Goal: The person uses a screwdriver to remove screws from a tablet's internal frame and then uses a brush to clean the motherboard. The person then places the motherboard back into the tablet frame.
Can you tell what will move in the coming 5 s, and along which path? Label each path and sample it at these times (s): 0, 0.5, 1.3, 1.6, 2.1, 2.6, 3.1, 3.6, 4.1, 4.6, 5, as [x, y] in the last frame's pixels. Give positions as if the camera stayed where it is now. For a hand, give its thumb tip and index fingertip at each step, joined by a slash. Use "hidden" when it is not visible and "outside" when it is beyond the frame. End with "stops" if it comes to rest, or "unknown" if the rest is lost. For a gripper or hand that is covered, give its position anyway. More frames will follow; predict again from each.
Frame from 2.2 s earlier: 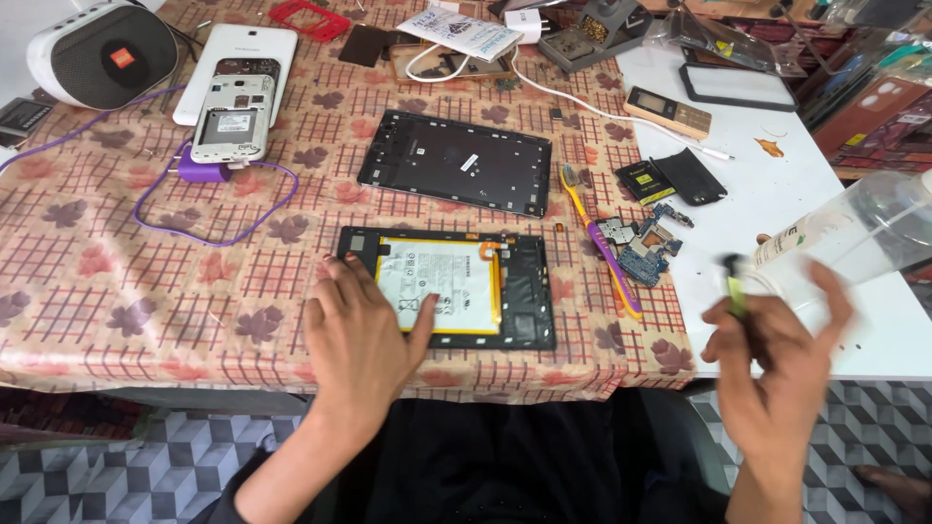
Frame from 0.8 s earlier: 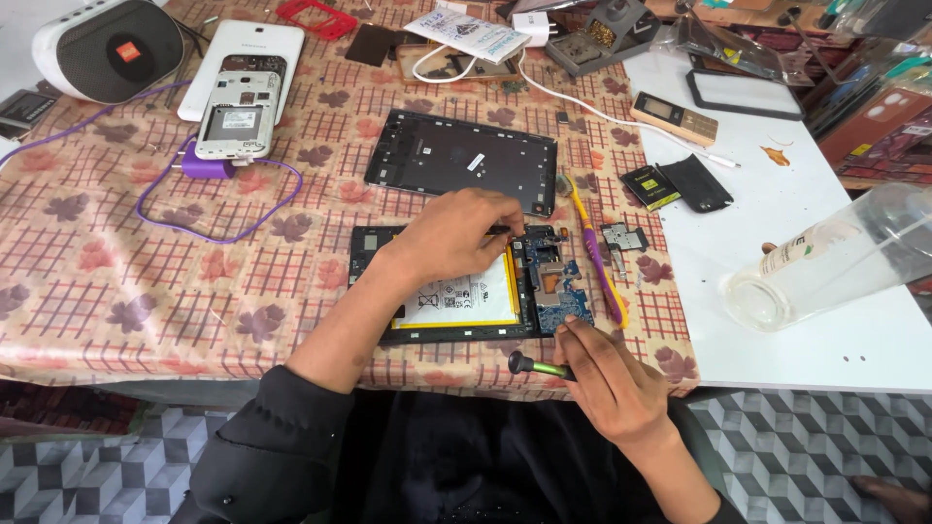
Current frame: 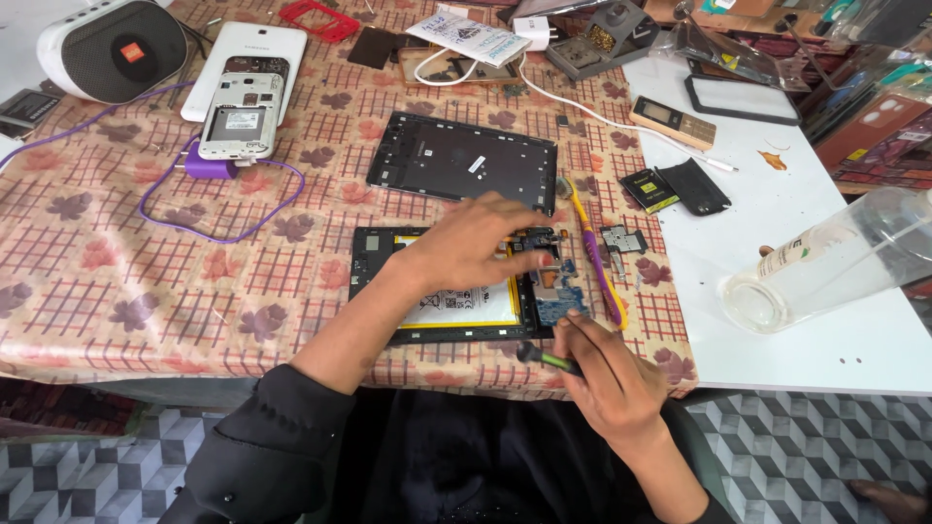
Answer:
green and black screwdriver: [565, 364] [673, 238] [659, 248] stops
blue tablet motherboard: [556, 288] [549, 282] [549, 278] [545, 263] [525, 243] [547, 288] [554, 298] stops
yellow and purple toothbrush: [593, 249] [593, 249] [669, 239] [634, 303] [493, 291] [664, 337] [650, 342] [647, 341] [640, 334] [654, 332] [664, 339]
open black tablet frame with battery: [457, 285] [457, 285] [457, 285] [452, 286] [368, 282] stops
left hand: [545, 268]/[547, 225] [535, 318]/[559, 208] [542, 289]/[560, 186] [517, 233]/[544, 174] [504, 209]/[515, 167] [512, 258]/[530, 229] [527, 307]/[554, 284] [529, 304]/[554, 283] stops
right hand: [556, 334]/[570, 323] [669, 245]/[670, 207] [690, 286]/[701, 272] [649, 343]/[640, 330] [511, 334]/[505, 322] [704, 382]/[699, 339] [685, 370]/[674, 339] [678, 360]/[666, 328] [673, 352]/[652, 323] [681, 349]/[663, 320] [697, 353]/[676, 327]

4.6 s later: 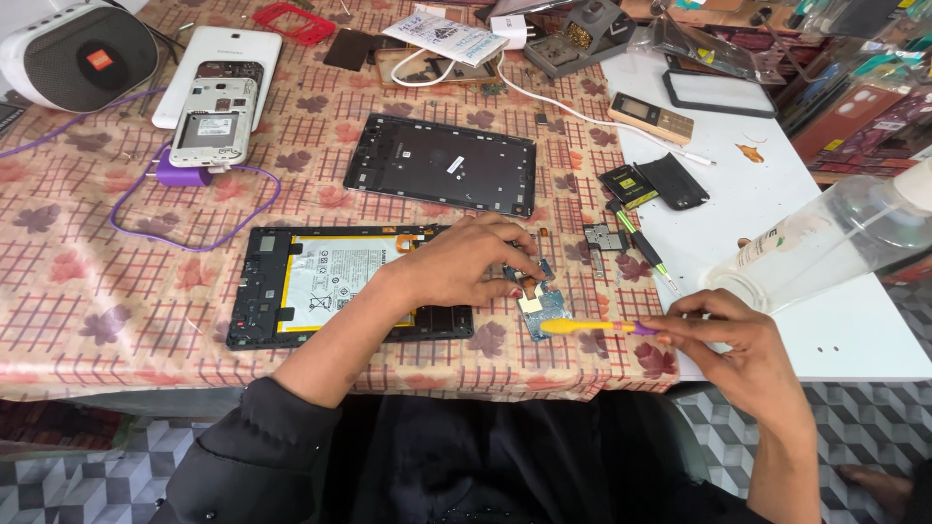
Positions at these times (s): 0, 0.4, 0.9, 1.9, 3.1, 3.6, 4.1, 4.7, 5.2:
blue tablet motherboard: [539, 297] [536, 299] [537, 298] [528, 301] [524, 314] stops
yellow and purple toothbrush: [639, 327] [650, 334] [662, 331] [629, 336] [610, 306] [607, 288] [601, 300] [607, 286] [621, 283]
left hand: [513, 300]/[540, 282] [510, 300]/[543, 285] [512, 298]/[545, 287] [497, 299]/[535, 290] [490, 354]/[555, 238] [493, 355]/[547, 237] [492, 352]/[547, 230] [491, 353]/[547, 230] [490, 354]/[543, 238]
right hand: [667, 343]/[649, 315] [684, 347]/[662, 322] [694, 347]/[678, 321] [663, 346]/[643, 318] [642, 329]/[626, 298] [641, 313]/[620, 285] [632, 319]/[615, 291] [647, 310]/[626, 281] [657, 311]/[640, 279]

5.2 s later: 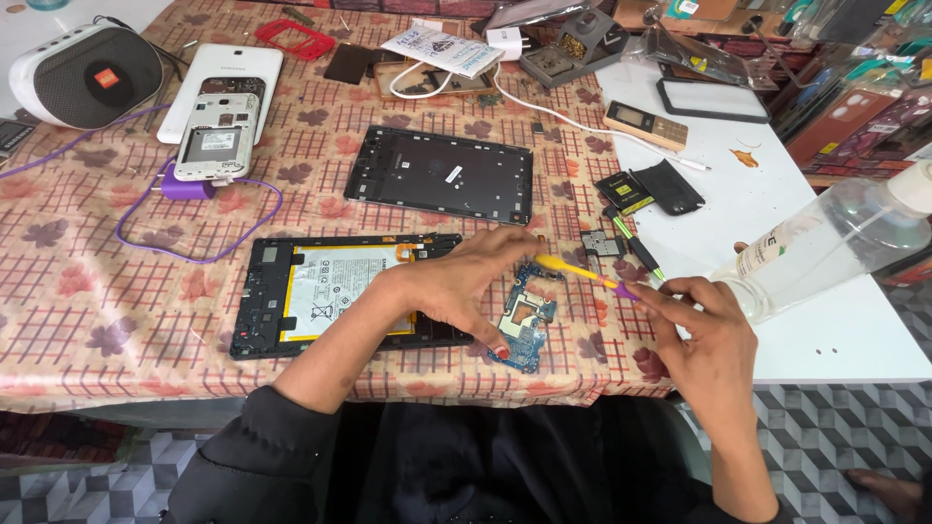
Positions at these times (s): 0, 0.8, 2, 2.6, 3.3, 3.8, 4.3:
blue tablet motherboard: [527, 317] [531, 320] [530, 319] [538, 276] [540, 282] [533, 305] [535, 304]
yellow and purple toothbrush: [620, 288] [645, 310] [651, 336] [718, 323] [716, 327] [655, 330] [653, 325]
left hand: [491, 361]/[542, 245] [491, 358]/[534, 264] [497, 359]/[531, 255] [523, 277]/[529, 221] [516, 287]/[516, 274] [491, 354]/[561, 266] [503, 355]/[555, 247]
right hand: [657, 315]/[639, 284] [671, 331]/[662, 299] [686, 362]/[670, 332] [733, 348]/[742, 320] [729, 349]/[741, 325] [683, 357]/[678, 325] [687, 357]/[666, 321]

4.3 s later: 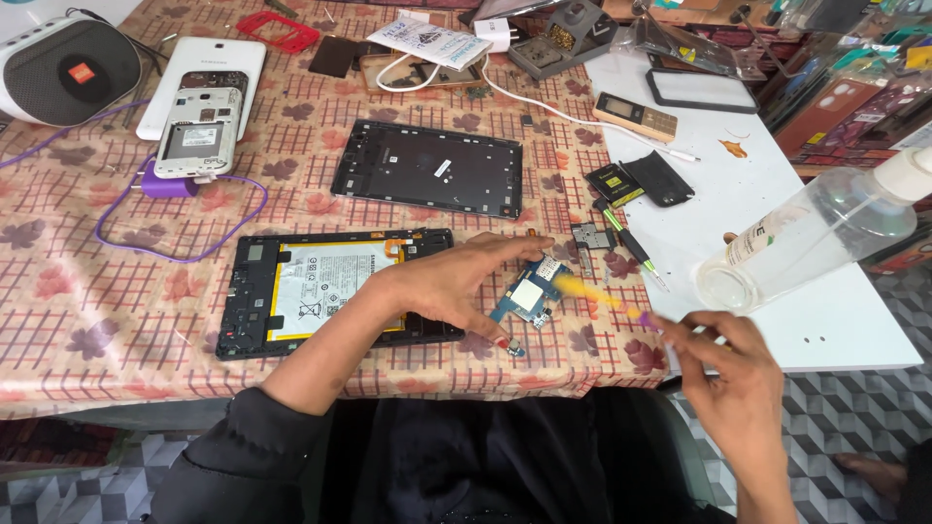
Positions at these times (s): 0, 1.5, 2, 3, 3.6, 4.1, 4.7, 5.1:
yellow and purple toothbrush: [645, 317] [613, 288] [636, 309] [619, 310] [630, 329] [595, 307] [579, 342] [589, 345]
left hand: [496, 349]/[546, 241] [494, 354]/[544, 228] [499, 355]/[549, 234] [499, 352]/[546, 233] [495, 358]/[547, 237] [500, 357]/[550, 237] [494, 355]/[546, 255] [492, 355]/[539, 271]
right hand: [679, 348]/[658, 312] [650, 320]/[628, 293] [669, 329]/[650, 298] [656, 338]/[639, 309] [671, 348]/[647, 321] [641, 343]/[613, 312] [629, 360]/[602, 331] [641, 368]/[615, 339]

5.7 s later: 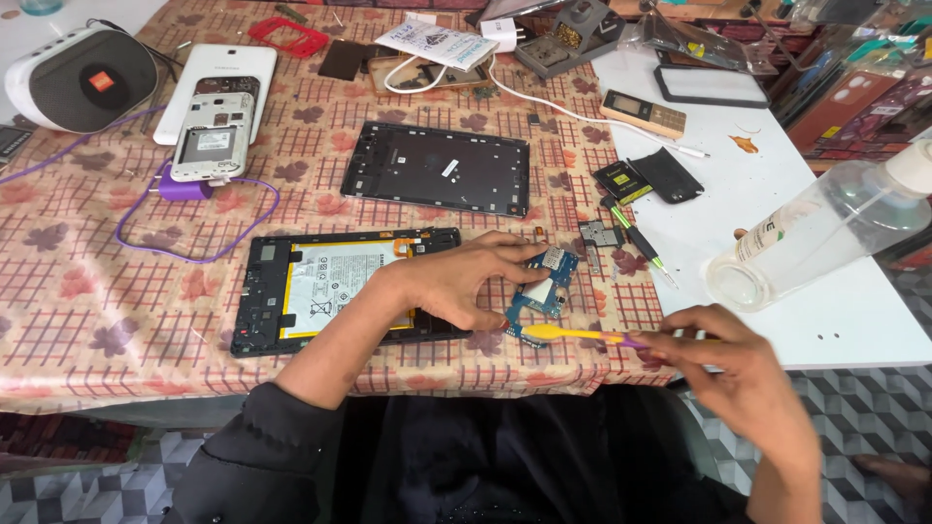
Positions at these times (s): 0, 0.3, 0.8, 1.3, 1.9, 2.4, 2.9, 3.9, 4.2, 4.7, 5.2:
yellow and purple toothbrush: [625, 339] [646, 309] [637, 320] [636, 316] [651, 291] [614, 300] [619, 283] [609, 274] [617, 306] [618, 313] [652, 367]
left hand: [491, 332]/[545, 276] [491, 330]/[543, 275] [492, 332]/[544, 275] [493, 331]/[543, 274] [494, 330]/[543, 269] [497, 330]/[538, 202] [499, 332]/[527, 192] [498, 335]/[532, 198] [501, 335]/[540, 200] [503, 333]/[553, 223] [502, 337]/[557, 236]
right hand: [678, 367]/[648, 338] [700, 340]/[669, 310] [682, 344]/[655, 316] [682, 340]/[651, 309] [687, 325]/[660, 291] [661, 322]/[638, 293] [656, 322]/[631, 287] [649, 304]/[624, 277] [662, 334]/[641, 306] [662, 341]/[637, 302] [699, 387]/[666, 357]

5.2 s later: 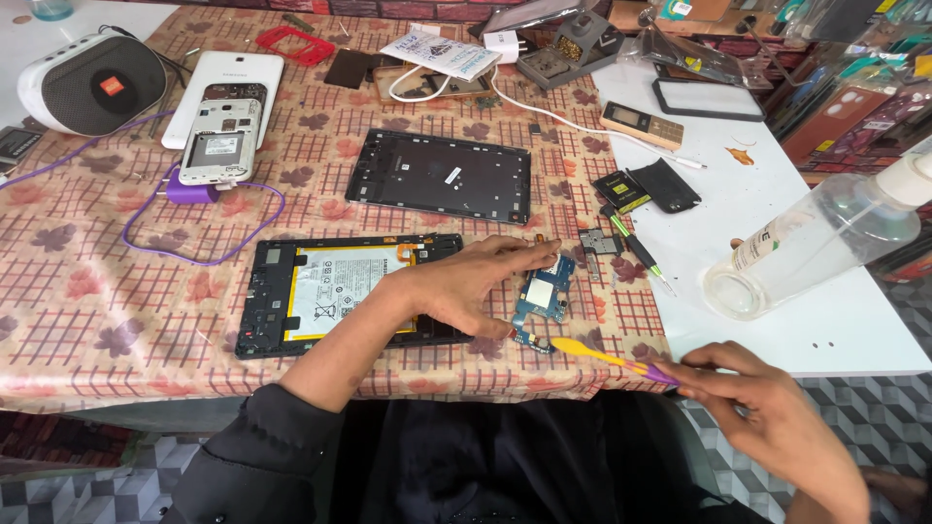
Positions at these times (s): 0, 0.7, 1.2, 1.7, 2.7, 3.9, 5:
blue tablet motherboard: [542, 297] [542, 296] [546, 303] [547, 303] [537, 276] [515, 309] [518, 301]
yellow and purple toothbrush: [651, 373] [575, 235] [590, 248] [590, 248] [590, 248] [590, 248] hidden
open black tablet frame with battery: [355, 294] [361, 294] [368, 295] [411, 300] [417, 299] stops
left hand: [501, 343]/[557, 243] [458, 293]/[455, 244] [441, 314]/[445, 236] [486, 321]/[499, 238] [472, 298]/[481, 274] [477, 297]/[479, 275] [487, 293]/[488, 266]
right hand: [696, 395]/[664, 364] [577, 313]/[561, 270] [549, 390]/[547, 346] [540, 366]/[532, 283] [531, 215]/[517, 223] [511, 262]/[510, 246] [517, 245]/[512, 230]

